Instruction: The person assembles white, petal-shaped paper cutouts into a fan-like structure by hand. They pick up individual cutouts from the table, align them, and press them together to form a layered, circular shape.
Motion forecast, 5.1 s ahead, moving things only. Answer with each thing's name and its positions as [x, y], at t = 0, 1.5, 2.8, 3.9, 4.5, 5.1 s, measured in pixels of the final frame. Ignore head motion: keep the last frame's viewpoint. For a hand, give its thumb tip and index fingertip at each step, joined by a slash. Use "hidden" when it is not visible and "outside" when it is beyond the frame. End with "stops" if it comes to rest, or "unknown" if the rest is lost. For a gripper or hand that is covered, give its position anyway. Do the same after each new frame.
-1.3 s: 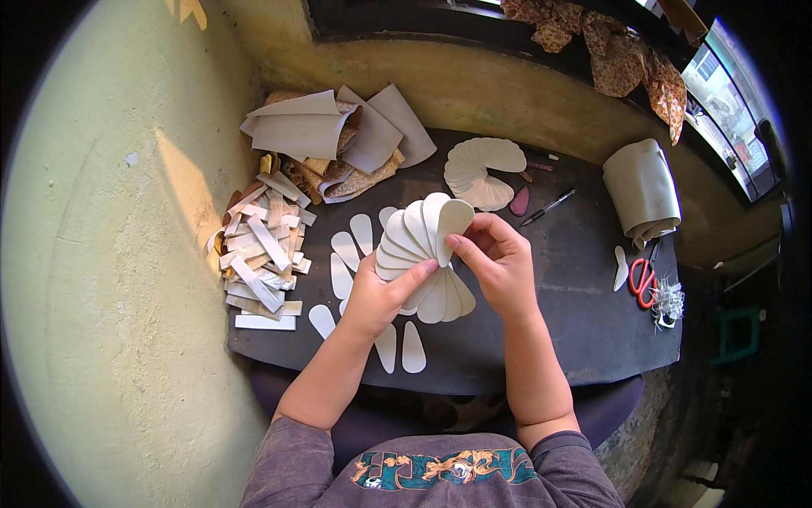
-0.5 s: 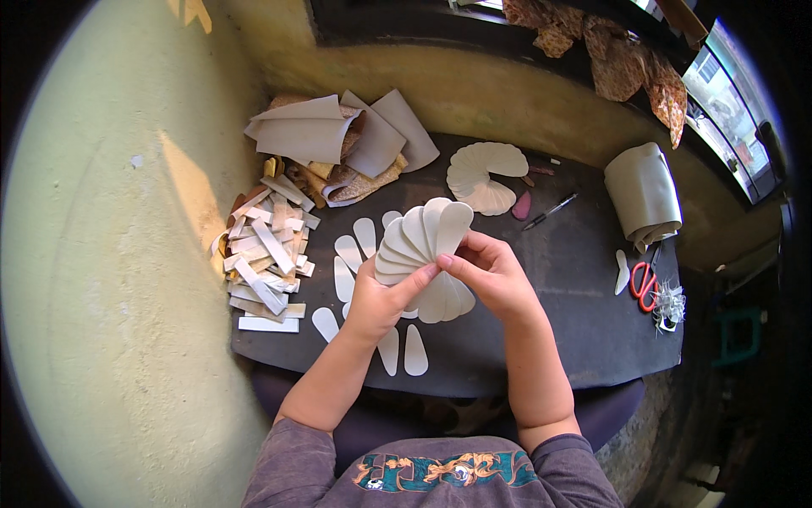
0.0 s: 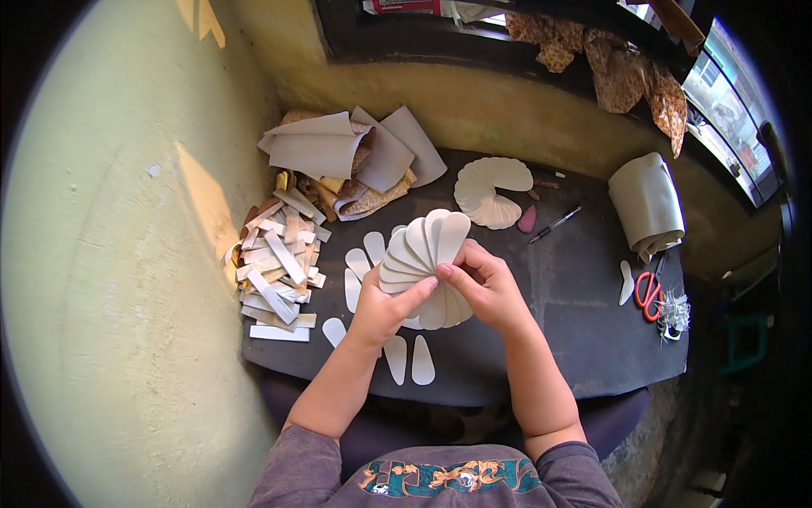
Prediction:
large white paper petal fan: [425, 255] [441, 264] [586, 208] [592, 207] [586, 211] [576, 217]
circular white paper petal fan: [487, 190] [487, 190] [473, 194] [505, 238] [527, 263] [528, 273]
left hand: [432, 278]/[431, 257] [447, 288]/[442, 264] [476, 175]/[473, 143] [499, 233]/[492, 219] [525, 262]/[523, 248] [526, 256]/[521, 250]
right hand: [443, 270]/[445, 274] [452, 274]/[454, 279] [590, 225]/[589, 211] [598, 226]/[598, 214] [604, 229]/[595, 218] [597, 230]/[590, 220]

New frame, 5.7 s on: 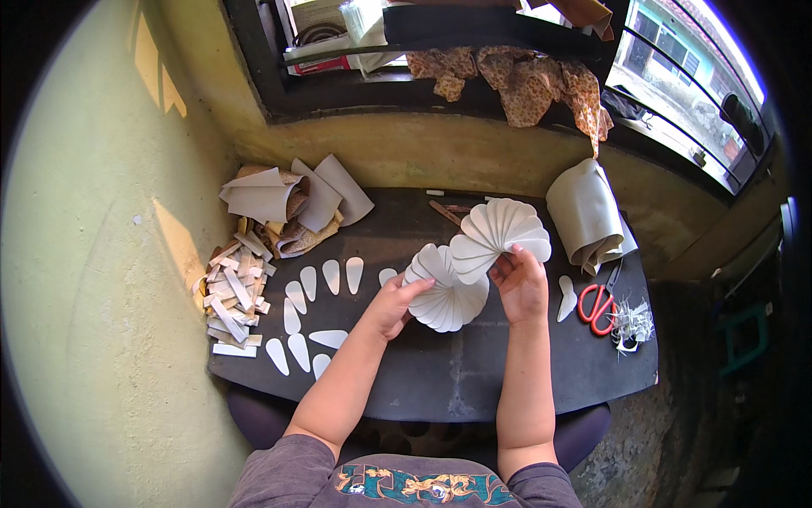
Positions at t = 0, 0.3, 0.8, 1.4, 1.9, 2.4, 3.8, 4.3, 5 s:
large white paper petal fan: [497, 237] [503, 240] [492, 232] [479, 234] [474, 237] [475, 238] [469, 272] [444, 286] [438, 286]
circular white paper petal fan: [445, 292] [439, 287] [441, 287] [440, 290] [439, 290] [438, 317] [420, 316] stops
small white paper petal fan: hidden hidden hidden hidden hidden hidden [371, 236] [365, 253] [365, 253]
left hand: [432, 280]/[436, 273] [425, 275]/[431, 267] [423, 273]/[428, 264] [424, 272]/[429, 266] [424, 273]/[428, 270] [435, 282]/[432, 275] [376, 244]/[378, 244] [407, 272]/[398, 274] [422, 281]/[419, 270]
right hand: [521, 248]/[513, 241] [524, 245]/[513, 234] [508, 250]/[510, 238] [488, 261]/[495, 240] [492, 257]/[491, 242] [491, 257]/[489, 243] [468, 276]/[464, 260] [450, 297]/[452, 278] [446, 297]/[453, 275]

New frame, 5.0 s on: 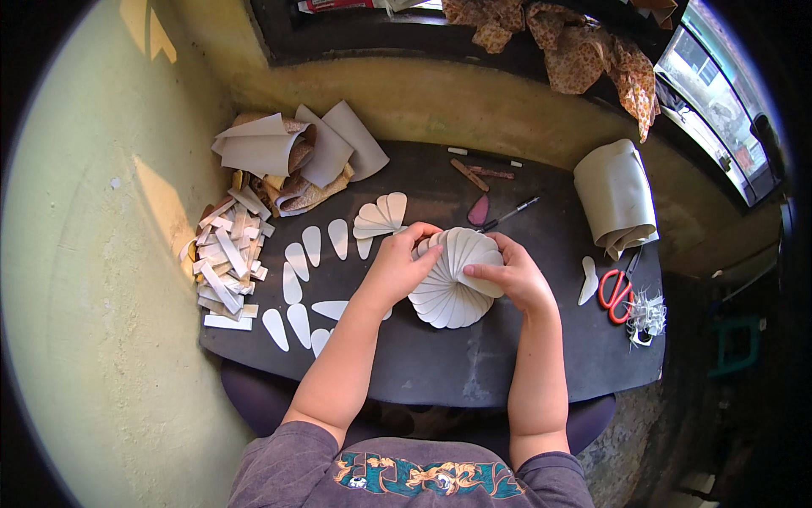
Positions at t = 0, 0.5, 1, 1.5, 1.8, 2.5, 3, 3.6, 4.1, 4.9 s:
large white paper petal fan: [459, 257] [461, 255] [457, 251] [455, 223] [459, 214] [469, 223] [469, 225] [468, 222] [461, 230] [465, 241]
circular white paper petal fan: [450, 302] [450, 302] [451, 299] [457, 274] [461, 259] [463, 260] [459, 262] [457, 270] [463, 281] [473, 286]
left hand: [443, 249]/[439, 236] [441, 249]/[437, 239] [452, 254]/[448, 243] [437, 229]/[434, 218] [431, 226]/[427, 216] [442, 238]/[438, 226] [444, 239]/[441, 230] [448, 241]/[440, 228] [456, 250]/[451, 225] [466, 267]/[459, 236]

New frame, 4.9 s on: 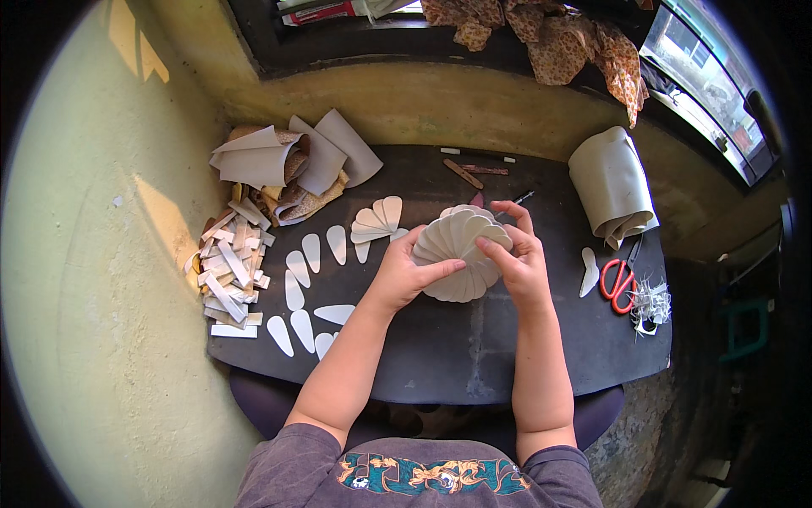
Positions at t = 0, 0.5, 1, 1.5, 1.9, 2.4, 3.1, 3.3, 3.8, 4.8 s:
large white paper petal fan: [459, 239] [460, 249] [460, 253] [459, 257] [462, 268] [464, 262] [447, 249] [443, 248] [459, 249] [452, 259]
circular white paper petal fan: [459, 282] [461, 289] [462, 292] [464, 296] [469, 300] [464, 297] [464, 280] [460, 281] [469, 286] [469, 289]
left hand: [461, 265]/[453, 234] [463, 272]/[457, 245] [464, 276]/[459, 248] [468, 283]/[465, 255] [472, 291]/[468, 269] [469, 285]/[465, 264] [469, 260]/[456, 248] [468, 259]/[454, 246] [475, 268]/[465, 252] [477, 270]/[456, 239]
right hand: [481, 247]/[480, 233] [482, 243]/[476, 236] [478, 247]/[479, 235] [475, 258]/[482, 249] [473, 265]/[480, 259] [471, 250]/[480, 242] [454, 198]/[465, 222] [450, 198]/[462, 220] [477, 195]/[483, 220] [440, 207]/[459, 228]

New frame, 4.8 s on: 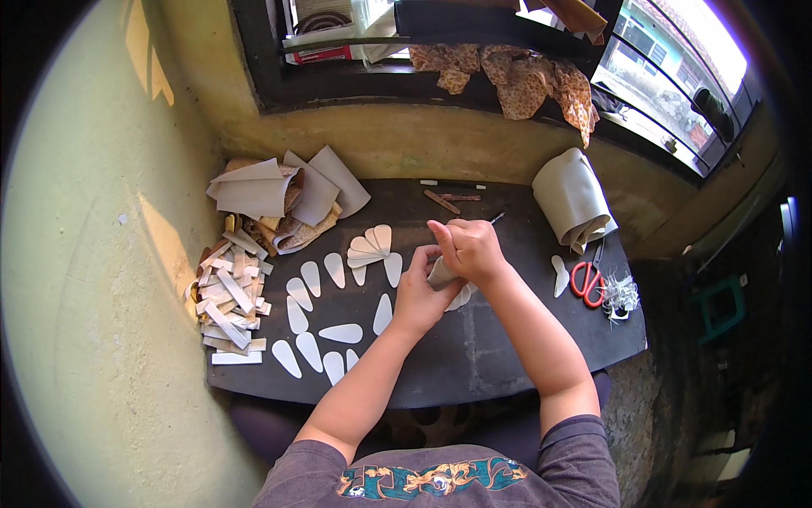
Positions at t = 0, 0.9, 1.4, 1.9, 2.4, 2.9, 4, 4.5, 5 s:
large white paper petal fan: [444, 272] [439, 248] [436, 247] [434, 246] [432, 248] [432, 248] [437, 249] [461, 258] [454, 279]
circular white paper petal fan: [462, 296] [453, 284] [448, 284] [447, 282] [448, 284] [448, 285] [450, 282] hidden hidden
left hand: [466, 280]/[445, 255] [443, 259]/[414, 233] [438, 259]/[416, 231] unknown
right hand: [432, 227]/[448, 245] [493, 214]/[479, 222] [472, 244]/[458, 238] [468, 246]/[458, 237] [467, 247]/[456, 237] [466, 247]/[455, 235] [475, 237]/[468, 223] [488, 246]/[482, 234] [473, 259]/[468, 246]

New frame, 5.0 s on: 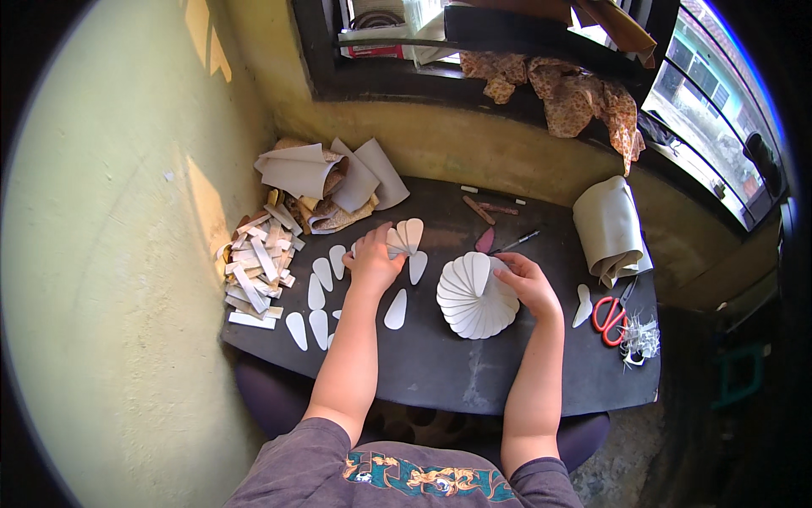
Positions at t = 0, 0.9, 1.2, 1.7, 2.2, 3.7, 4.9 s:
small white paper petal fan: [402, 237] [486, 235] [470, 239] [473, 243] [476, 240] [480, 243] [489, 245]
left hand: [400, 256]/[389, 224] [476, 240]/[476, 229] [464, 237]/[466, 234] [463, 255]/[466, 238] [468, 255]/[468, 236] [471, 257]/[473, 245] [456, 243]/[475, 249]
right hand: [498, 272]/[496, 258] [500, 252]/[497, 243] [488, 263]/[490, 254] [490, 263]/[489, 253] [490, 260]/[489, 253] [487, 265]/[482, 256] [494, 265]/[494, 247]

